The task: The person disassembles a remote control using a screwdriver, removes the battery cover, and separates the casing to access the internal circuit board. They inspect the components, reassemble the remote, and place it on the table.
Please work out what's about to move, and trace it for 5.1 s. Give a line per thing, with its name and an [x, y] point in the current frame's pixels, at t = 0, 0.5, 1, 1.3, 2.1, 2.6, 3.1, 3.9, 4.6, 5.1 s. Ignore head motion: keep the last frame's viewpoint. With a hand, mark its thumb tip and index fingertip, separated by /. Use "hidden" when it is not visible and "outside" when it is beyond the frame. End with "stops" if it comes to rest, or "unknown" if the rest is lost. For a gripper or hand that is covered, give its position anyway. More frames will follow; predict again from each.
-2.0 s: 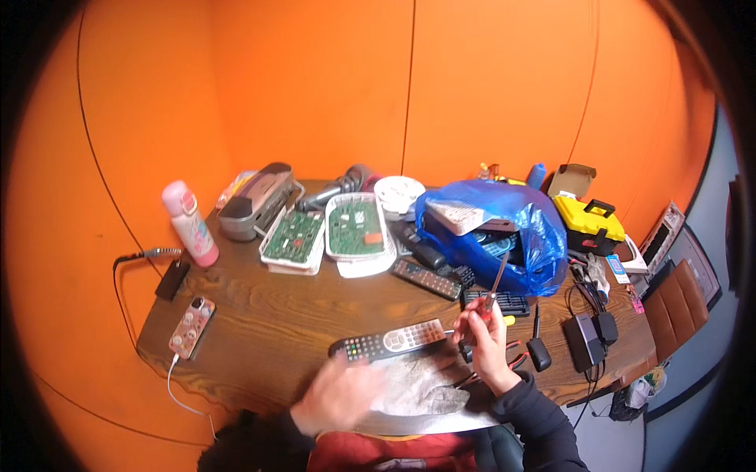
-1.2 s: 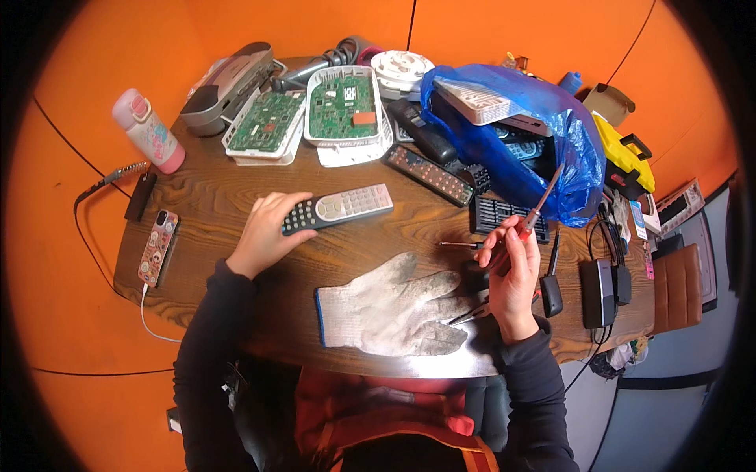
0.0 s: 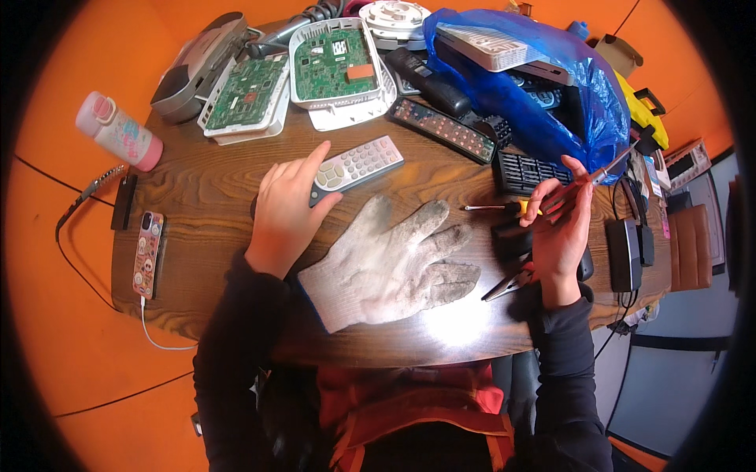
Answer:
black and silver remote control: [333, 175] [346, 138] [294, 172] [310, 176] [310, 176] [303, 173] [292, 169] [272, 177] [270, 180] [284, 191]
red-handled flathead screwdriver: [584, 184] [572, 182] [494, 218] [477, 241] [476, 240] [476, 238] [472, 238] [455, 230] [455, 242] [430, 262]
left hand: [332, 196]/[325, 143] [340, 179]/[318, 143] [303, 165]/[313, 154] [327, 179]/[328, 161] [289, 163]/[329, 142] [297, 174]/[308, 134] [303, 178]/[297, 134] [338, 191]/[289, 151] [339, 194]/[292, 155] [367, 218]/[322, 158]
right hand: [592, 181]/[561, 157] [585, 191]/[551, 161] [483, 249]/[483, 204] [487, 262]/[480, 223] [478, 264]/[488, 235] [478, 265]/[486, 232] [475, 262]/[482, 227] [481, 226]/[459, 230] [469, 260]/[473, 233] [447, 277]/[444, 248]

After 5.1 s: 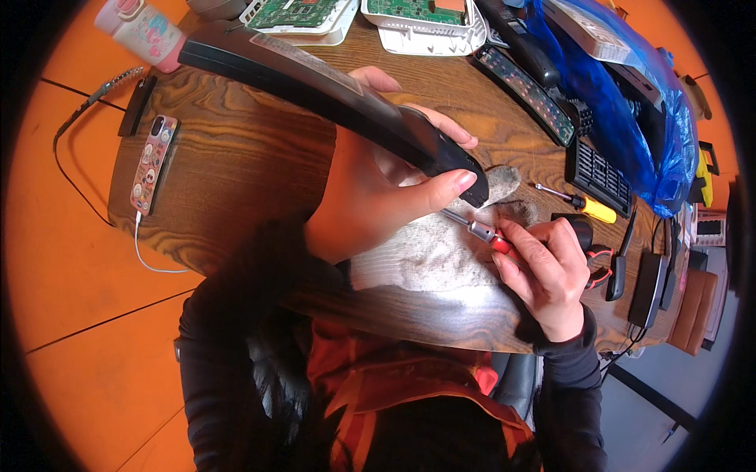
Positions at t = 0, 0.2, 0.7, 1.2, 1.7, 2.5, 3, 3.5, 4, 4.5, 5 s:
black and silver remote control: [345, 104] [345, 90] [351, 93] [338, 96] [376, 110] [376, 120] [384, 118] [383, 117] [365, 170] [403, 130] [379, 116]
red-handled flathead screwdriver: [487, 234] [542, 228] [538, 228] [536, 231] [525, 228] [498, 231] [509, 224] [509, 221] [501, 237] [541, 235] [536, 177]
left hand: [441, 164]/[407, 75] [415, 126]/[376, 59] [404, 116]/[379, 61] [393, 119]/[368, 55] [433, 157]/[411, 94] [452, 184]/[412, 115] [460, 190]/[413, 119] [404, 126]/[403, 81] [430, 195]/[390, 139] [372, 104]/[377, 103] [339, 68]/[350, 87]
right hand: [498, 256]/[509, 223] [544, 247]/[560, 218] [546, 245]/[561, 217] [541, 248]/[557, 222] [523, 251]/[546, 218] [498, 264]/[506, 228] [528, 248]/[520, 219] [522, 251]/[523, 217] [508, 259]/[515, 225] [542, 262]/[546, 224] [550, 206]/[544, 173]

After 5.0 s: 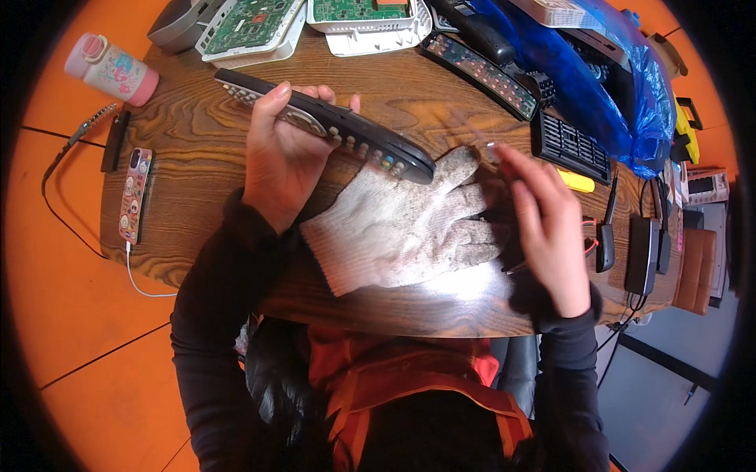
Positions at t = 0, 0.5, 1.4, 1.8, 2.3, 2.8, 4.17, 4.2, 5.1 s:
black and silver remote control: [328, 120] [366, 162] [389, 158] [392, 158] [407, 152] hidden [405, 157] [406, 157] [391, 132]
red-handled flathead screwdriver: [496, 156] [469, 176] [469, 176] [469, 176] [469, 176] [469, 176] [469, 176] [469, 176] hidden
left hand: [283, 82]/[297, 98] [338, 133]/[368, 134] [413, 219]/[430, 157] [421, 212]/[432, 166] [417, 201]/[430, 141] [487, 118]/[471, 64] [386, 143]/[352, 63] [385, 143]/[353, 63] [311, 93]/[340, 71]
right hand: [516, 183]/[505, 150] [443, 264]/[431, 189] [474, 242]/[474, 187] [476, 240]/[479, 188] [472, 250]/[493, 184] [458, 185]/[461, 129] [449, 271]/[483, 199] [449, 271]/[481, 199] [506, 179]/[516, 152]

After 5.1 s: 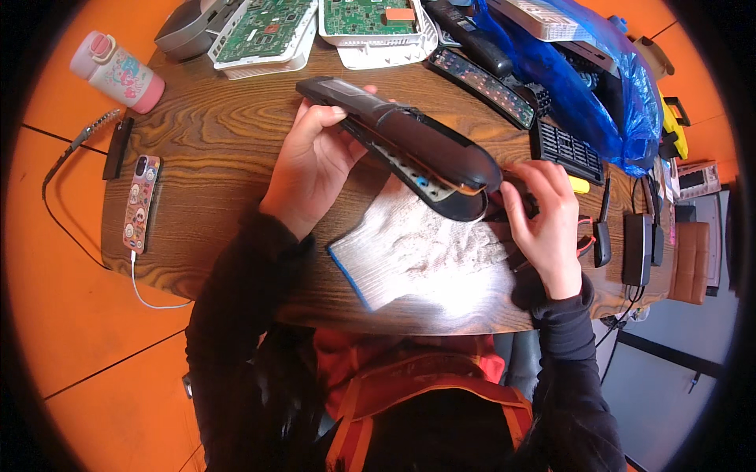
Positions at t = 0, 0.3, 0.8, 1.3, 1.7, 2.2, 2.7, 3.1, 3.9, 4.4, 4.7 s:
black and silver remote control: [404, 142] [423, 155] [450, 135] [366, 144] [358, 155] [383, 168] [376, 170] [374, 175] [388, 183] [432, 209] [437, 212]
red-handled flathead screwdriver: hidden hidden hidden [479, 177] [520, 178] [499, 193] [489, 190] [471, 198] [470, 163] [475, 170] [475, 170]
left hand: [330, 104]/[354, 84] [364, 124]/[376, 106] [350, 102]/[391, 87] [343, 99]/[367, 93] [370, 118]/[388, 99] [417, 187]/[402, 111] [400, 184]/[394, 135] [391, 192]/[387, 138] [408, 180]/[422, 146] [454, 219]/[452, 161] [446, 223]/[442, 159]
right hand: [511, 184]/[518, 158] [490, 231]/[503, 164] [519, 198]/[521, 154] [506, 203]/[516, 185] [536, 207]/[550, 167] [524, 223]/[523, 191] [512, 231]/[507, 189] [493, 232]/[490, 194] [499, 200]/[486, 164] [438, 290]/[457, 253] [452, 280]/[466, 247]

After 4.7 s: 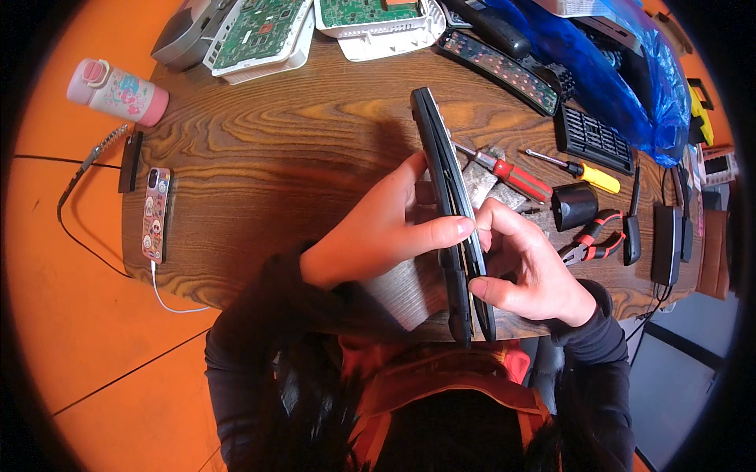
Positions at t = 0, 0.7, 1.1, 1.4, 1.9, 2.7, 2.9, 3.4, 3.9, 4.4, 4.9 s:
black and silver remote control: [454, 215] [458, 228] [426, 209] [398, 173] [368, 148] [390, 174] [394, 176] [362, 180] [409, 205] stops
red-handled flathead screwdriver: [494, 165] [494, 165] [494, 165] [495, 162] [530, 155] [483, 181] [487, 177] [604, 157] [602, 153] [557, 204] [553, 218]
left hand: [462, 229]/[458, 153] [456, 215]/[462, 188] [425, 202]/[442, 166] [402, 175]/[410, 144] [384, 167]/[376, 112] [395, 198]/[381, 162] [398, 201]/[384, 166] [367, 183]/[363, 157] [411, 212]/[408, 188] [412, 225]/[408, 196] [412, 228]/[396, 197]
right hand: [469, 287]/[485, 252] [482, 273]/[488, 250] [476, 253]/[496, 227] [520, 182]/[527, 156] [542, 189]/[553, 152] [514, 182]/[490, 178] [521, 167]/[491, 168] [619, 171]/[612, 145] [615, 203]/[625, 147] [566, 220]/[585, 186] [550, 239]/[568, 214]

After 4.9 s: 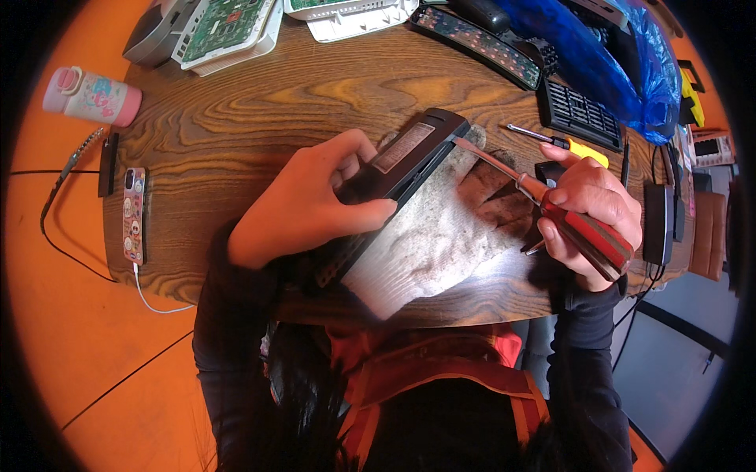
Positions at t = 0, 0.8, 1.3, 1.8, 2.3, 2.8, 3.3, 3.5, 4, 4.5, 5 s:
black and silver remote control: [387, 189] [388, 191] [386, 200] [379, 215] [391, 212] [396, 188] [430, 197] [432, 203] [432, 203] [426, 205] [444, 164]
red-handled flathead screwdriver: [539, 195] [504, 205] [493, 169] [506, 154] [529, 130] [515, 153] [504, 149] stops
left hand: [388, 210]/[370, 179] [391, 214]/[375, 182] [396, 216]/[373, 188] [394, 218]/[386, 198] [393, 221]/[395, 193] [401, 189]/[409, 162] [424, 230]/[422, 180] [421, 240]/[418, 188] [416, 233]/[402, 204] [418, 234]/[423, 212] [419, 242]/[413, 150]
right hand: [536, 218]/[555, 190] [499, 229]/[514, 215] [472, 183]/[474, 164] [502, 166]/[511, 138] [559, 110]/[537, 104] [491, 135]/[514, 113] [438, 206]/[472, 185] [434, 217]/[439, 183] [436, 221]/[427, 188] [425, 215]/[440, 192] [445, 211]/[468, 108]

